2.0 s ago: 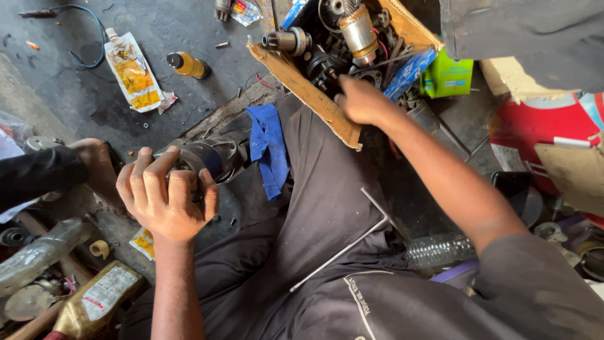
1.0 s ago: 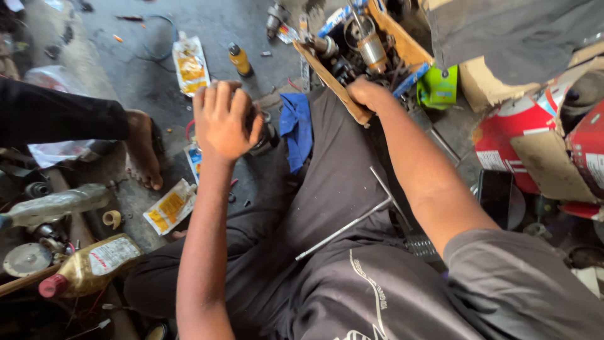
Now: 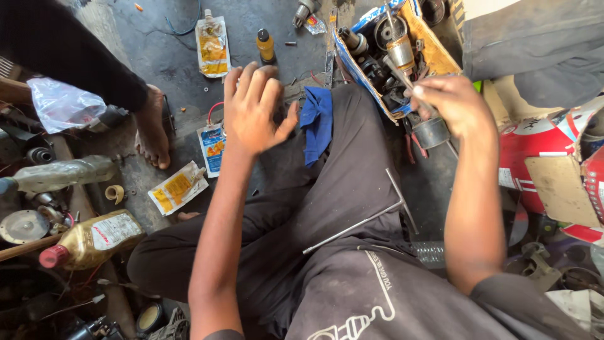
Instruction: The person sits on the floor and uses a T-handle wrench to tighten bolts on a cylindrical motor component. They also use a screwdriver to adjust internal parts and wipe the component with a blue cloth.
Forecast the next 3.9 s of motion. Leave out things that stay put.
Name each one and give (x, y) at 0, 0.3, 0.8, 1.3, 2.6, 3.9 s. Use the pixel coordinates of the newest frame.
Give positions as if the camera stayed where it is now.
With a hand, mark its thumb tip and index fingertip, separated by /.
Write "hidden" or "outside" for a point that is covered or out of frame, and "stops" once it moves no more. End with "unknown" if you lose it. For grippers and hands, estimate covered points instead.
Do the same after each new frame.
cylindrical starter motor with red wire: (271, 112) (264, 110) (264, 110) (264, 110) (301, 94) (281, 115)
long thin through bolt: (400, 76) (349, 123) (326, 141) (328, 133) (299, 122) (302, 125)
long thin through bolt: (406, 83) (366, 142) (369, 150) (379, 140) stops
left hand: (298, 101)/(281, 87) (341, 138)/(345, 123) (320, 138)/(323, 125) (324, 143)/(320, 127) (314, 122)/(325, 118) (303, 156)/(275, 150)
right hand: (416, 93)/(411, 97) (373, 141)/(363, 145) (371, 152)/(363, 149) (350, 131)/(347, 105) (311, 115)/(315, 109) (299, 108)/(298, 94)

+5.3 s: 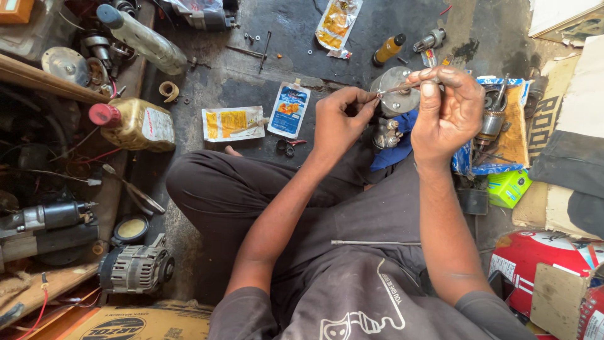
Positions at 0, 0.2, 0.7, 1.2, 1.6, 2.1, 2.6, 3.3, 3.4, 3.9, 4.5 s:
cylindrical starter motor with red wire: (394, 106) (394, 106) (394, 106) (387, 114) (383, 118) (380, 117) (378, 115) (383, 117) (385, 125) (376, 155) (359, 130)
long thin through bolt: (404, 87) (401, 92) (387, 96) (375, 104) (368, 108) (366, 107) (365, 103) hidden hidden hidden (372, 77)
left hand: (374, 101)/(371, 97) (374, 101)/(371, 96) (350, 115)/(358, 88) (356, 114)/(353, 106) (356, 114)/(353, 106) (358, 114)/(354, 107) (356, 112)/(352, 104) (358, 100)/(363, 80) (368, 101)/(371, 81) (372, 115)/(368, 91) (339, 120)/(336, 109)
right hand: (425, 83)/(441, 75) (419, 88)/(432, 81) (405, 87)/(414, 83) (390, 102)/(392, 95) (385, 99)/(397, 95) (379, 98)/(396, 95) (382, 95)/(388, 92) (396, 86)/(395, 75) (395, 83)/(396, 70) (371, 90)/(376, 77) (346, 100)/(354, 91)

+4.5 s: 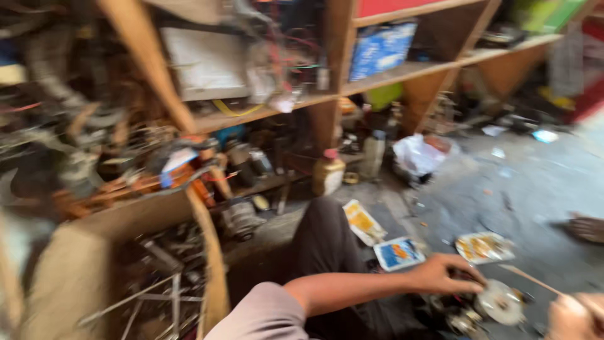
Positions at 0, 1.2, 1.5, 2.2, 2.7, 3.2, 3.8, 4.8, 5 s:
cylindrical starter motor with red wire: (486, 305) (519, 314) (519, 314) (519, 314) (519, 314) (519, 314) (519, 314) (485, 295) (473, 307)
long thin through bolt: (528, 279) outside outside outside outside outside (547, 321) hidden hidden
small metal washer: hidden hidden (518, 267) (535, 337) outside hidden hidden hidden hidden
left hand: (472, 290)/(475, 284) (475, 242)/(472, 241) (503, 266)/(509, 267) (530, 338)/(546, 334) outside (448, 317)/(459, 298) (501, 301)/(502, 297) (473, 283)/(491, 269) (458, 286)/(473, 280)
right hand: (497, 274)/(507, 275) outside outside outside outside outside outside (510, 272)/(517, 271) (503, 280)/(508, 280)

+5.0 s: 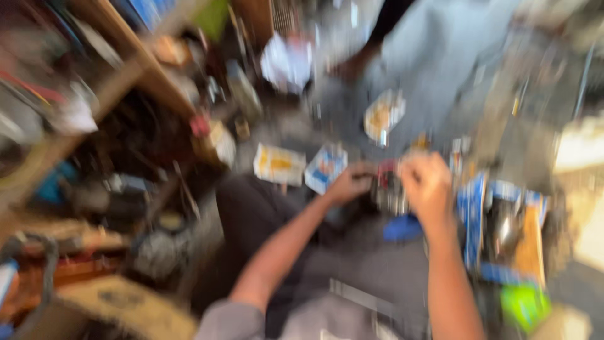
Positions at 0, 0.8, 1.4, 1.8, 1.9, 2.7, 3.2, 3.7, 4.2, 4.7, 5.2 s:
cylindrical starter motor with red wire: (388, 189) (395, 191) (401, 191) (400, 195) (403, 196) (406, 180) (406, 187) (405, 191) (405, 189) (427, 185) (427, 185)
left hand: (370, 180)/(378, 167) (375, 180)/(375, 173) (382, 188)/(379, 175) (380, 186)/(380, 178) (381, 191)/(381, 176) (397, 207)/(399, 156) (391, 212)/(406, 164) (388, 213)/(410, 168) (390, 209)/(402, 167) (381, 221)/(370, 192) (369, 304)/(374, 298)
right hand: (401, 163)/(405, 161) (398, 170)/(399, 160) (404, 168)/(412, 167) (404, 174)/(409, 171) (402, 171)/(412, 172) (423, 161)/(432, 161) (426, 158)/(439, 166) (422, 163)/(436, 167) (426, 162)/(438, 168) (470, 249)/(493, 250) (427, 303)/(446, 295)

